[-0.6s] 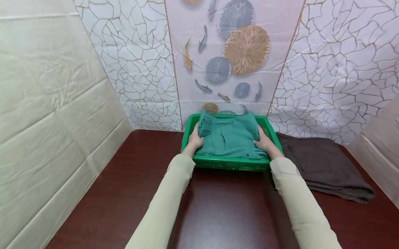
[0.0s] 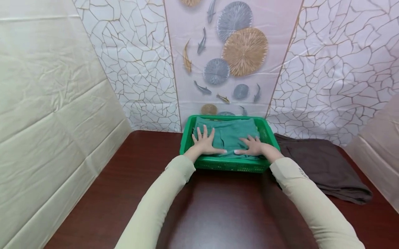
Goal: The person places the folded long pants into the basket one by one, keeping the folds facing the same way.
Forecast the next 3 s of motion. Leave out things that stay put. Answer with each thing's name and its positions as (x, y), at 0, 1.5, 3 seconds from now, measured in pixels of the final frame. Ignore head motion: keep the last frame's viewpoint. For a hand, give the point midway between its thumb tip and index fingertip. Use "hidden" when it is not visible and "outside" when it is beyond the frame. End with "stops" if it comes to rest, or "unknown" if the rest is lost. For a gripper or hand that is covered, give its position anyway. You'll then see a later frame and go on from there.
left hand: (220, 137) (219, 147) (203, 138)

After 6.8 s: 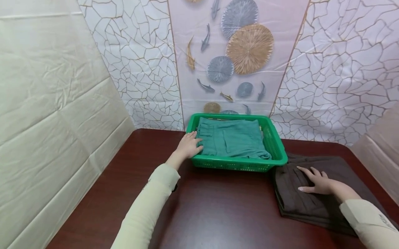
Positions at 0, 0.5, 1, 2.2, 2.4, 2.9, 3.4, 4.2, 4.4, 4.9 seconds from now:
folded brown pants: (328, 191) (327, 206) (326, 209) (289, 210) (290, 210) (280, 209) (268, 208) (240, 207) (237, 207) (236, 207)
right hand: (300, 176) (297, 189) (330, 195) (300, 198) (320, 205) (316, 207) (303, 205) (275, 203) (271, 203) (272, 200)

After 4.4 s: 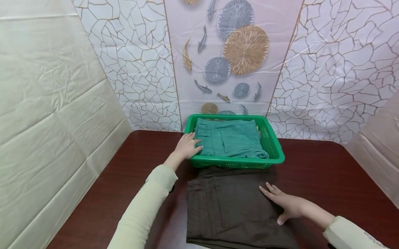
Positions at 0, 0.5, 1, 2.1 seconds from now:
right hand: (269, 202) (269, 199) (275, 187) (296, 183)

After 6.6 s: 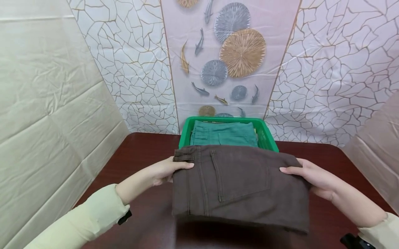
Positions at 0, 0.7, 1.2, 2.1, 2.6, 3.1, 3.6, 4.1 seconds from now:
folded brown pants: (239, 183) (236, 151) (231, 140) (229, 141) (230, 138) (228, 137) stops
left hand: (199, 163) (196, 135) (197, 126) (200, 128) (202, 126) (218, 135) (216, 142) (215, 143)
right hand: (281, 168) (276, 131) (267, 123) (260, 128) (262, 129) (241, 142) (242, 147) (241, 148)

